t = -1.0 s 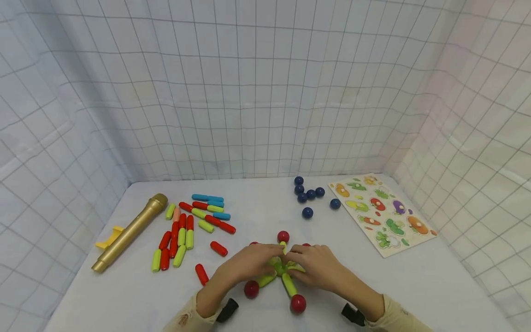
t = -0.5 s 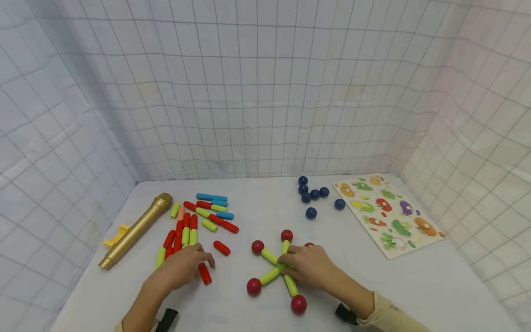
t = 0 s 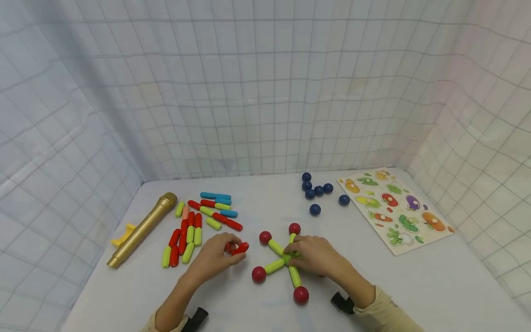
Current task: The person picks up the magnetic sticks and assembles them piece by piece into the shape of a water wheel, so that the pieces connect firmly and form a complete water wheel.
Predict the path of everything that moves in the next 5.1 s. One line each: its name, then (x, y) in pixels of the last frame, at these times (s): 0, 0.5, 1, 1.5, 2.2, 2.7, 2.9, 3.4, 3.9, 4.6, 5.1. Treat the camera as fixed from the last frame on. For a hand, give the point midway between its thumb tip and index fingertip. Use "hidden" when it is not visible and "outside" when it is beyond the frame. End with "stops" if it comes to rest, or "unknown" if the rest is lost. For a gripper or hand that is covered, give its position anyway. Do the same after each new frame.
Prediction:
red magnetic stick: (239, 249) (255, 257) (258, 256) (263, 249) (279, 231) (283, 228) (284, 227) (282, 229) (287, 233) (299, 229) (302, 230)
red magnetic stick: (223, 244) (223, 244) (223, 244) (223, 244) (233, 246) (258, 254) (261, 259) (262, 251) (263, 248) (273, 235) (278, 232)
left hand: (235, 252) (248, 250) (251, 244) (254, 236) (232, 249) (251, 246) (251, 250) (254, 239) (257, 233) (224, 229) (224, 233)
right hand: (278, 260) (279, 259) (279, 259) (279, 260) (286, 251) (284, 251) (282, 250) (282, 254) (279, 259) (285, 255) (285, 254)

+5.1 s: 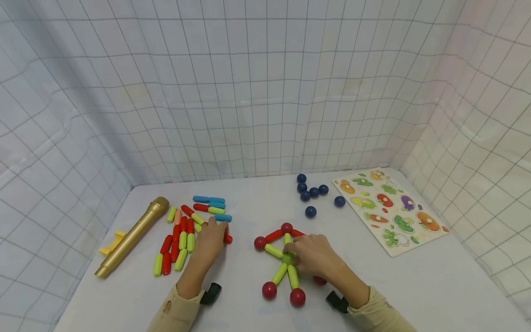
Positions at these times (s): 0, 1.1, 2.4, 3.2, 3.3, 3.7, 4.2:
magnetic wheel frame with green spokes and red balls: (288, 258) (286, 261) (279, 269) (281, 265) (281, 265) (282, 265) (285, 259)
red magnetic stick: (274, 236) (280, 235) (277, 240) (282, 237) (282, 237) (283, 238) (299, 236)
red magnetic stick: (227, 238) (255, 264) (253, 256) (258, 248) (258, 248) (259, 249) (275, 235)
red magnetic stick: (214, 224) (214, 224) (213, 231) (215, 229) (216, 228) (238, 248) (251, 263)
left hand: (218, 238) (250, 257) (208, 228) (209, 230) (209, 229) (231, 241) (241, 252)
right hand: (281, 258) (277, 261) (273, 267) (275, 264) (275, 264) (276, 263) (279, 259)

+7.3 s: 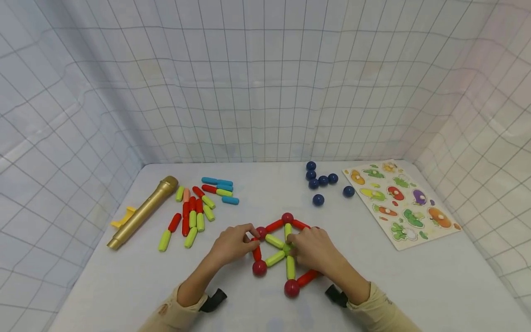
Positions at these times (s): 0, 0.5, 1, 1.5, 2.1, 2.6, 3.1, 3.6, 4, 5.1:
red magnetic stick: (308, 278) (306, 279) (302, 281) (300, 282) (284, 278) (280, 277) (273, 276) (266, 274) (266, 274) (275, 279)
red magnetic stick: hidden hidden hidden hidden (311, 272) (309, 274) (306, 276) (298, 278) (297, 278) (302, 272)
red magnetic stick: (275, 226) (274, 226) (275, 226) (277, 225) (296, 222) (298, 221) (299, 225) (298, 226) (295, 225) (286, 222)
red magnetic stick: (257, 252) (258, 252) (258, 247) (259, 245) (270, 228) (271, 225) (273, 225) (272, 223) (271, 223) (260, 230)
red magnetic stick: (174, 222) (174, 222) (172, 214) (170, 207) (252, 239) (260, 252) (258, 252) (253, 247) (254, 245) (252, 257)
left hand: (250, 242) (253, 235) (174, 213) (165, 213) (243, 234) (251, 242) (252, 236) (248, 230) unknown

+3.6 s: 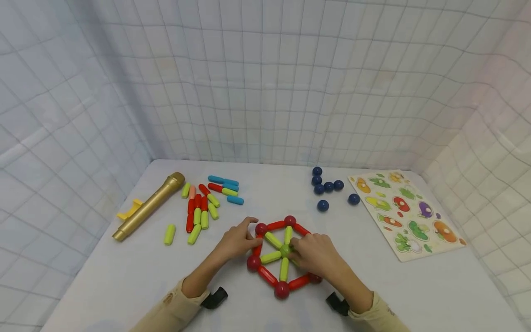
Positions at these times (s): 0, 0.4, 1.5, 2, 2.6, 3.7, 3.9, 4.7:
red magnetic stick: (267, 276) (267, 276) (276, 282) (271, 279) stops
red magnetic stick: (301, 231) (298, 229) (290, 225) stops
red magnetic stick: (275, 225) (275, 225) (263, 232) (267, 227) hidden (267, 227) stops
red magnetic stick: (189, 223) hidden hidden (239, 221) (282, 239) stops
dark blue magnetic ball: (323, 206) (323, 206) (323, 206) (323, 206) (323, 206) (321, 207) (322, 207) (306, 211)
right hand: (282, 253) (287, 249) (279, 249) (279, 250) (281, 251) (309, 209) (311, 210) (295, 213)

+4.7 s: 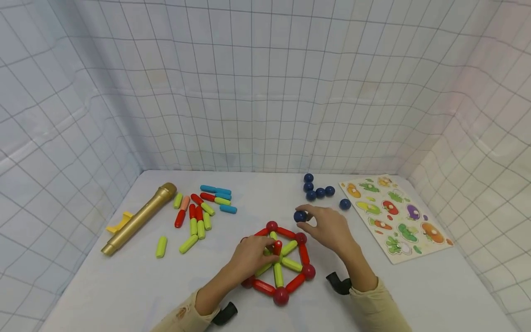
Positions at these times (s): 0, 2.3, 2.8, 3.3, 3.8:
dark blue magnetic ball: (300, 217) (279, 239) stops
lime green magnetic stick: (188, 243) hidden (257, 228) (265, 228) (266, 227)
right hand: (288, 219) (269, 241) stops

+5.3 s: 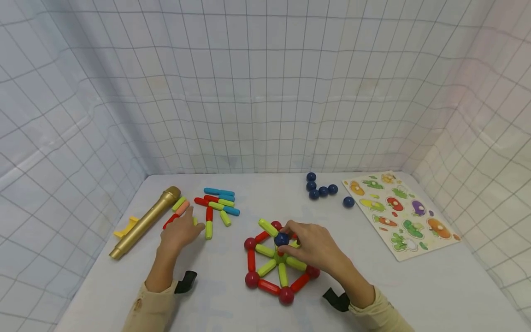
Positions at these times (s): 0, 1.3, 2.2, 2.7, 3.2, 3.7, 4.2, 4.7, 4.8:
red magnetic stick: (269, 287) (269, 287) (269, 287) (269, 287) (269, 287) (269, 287) (269, 288) (260, 275) (257, 268)
red magnetic stick: (300, 282) (300, 282) (300, 282) (300, 282) (300, 282) (300, 282) (300, 284) (290, 283) (285, 282)
red magnetic stick: hidden hidden (308, 253) (308, 253) (308, 253) (309, 257) (310, 260) (309, 264) (309, 264)
red magnetic stick: (251, 261) (251, 261) (251, 261) (251, 261) (251, 261) (251, 261) (251, 262) (254, 246) (257, 239)
lime green magnetic stick: (195, 221) (251, 236) (250, 235) (251, 235) (251, 235) (251, 238) (250, 238) (259, 223) (265, 219)
dark blue magnetic ball: (348, 202) (348, 202) (338, 199) (266, 204) (254, 216) (250, 227) (250, 226) (259, 212) (265, 208)
left hand: (189, 218) (246, 240) (246, 239) (246, 237) (246, 239) (246, 239) (243, 244) (247, 232) (250, 230)
right hand: (272, 242) (273, 239) (325, 200) (259, 204) (244, 217) (239, 226) (272, 236) stops

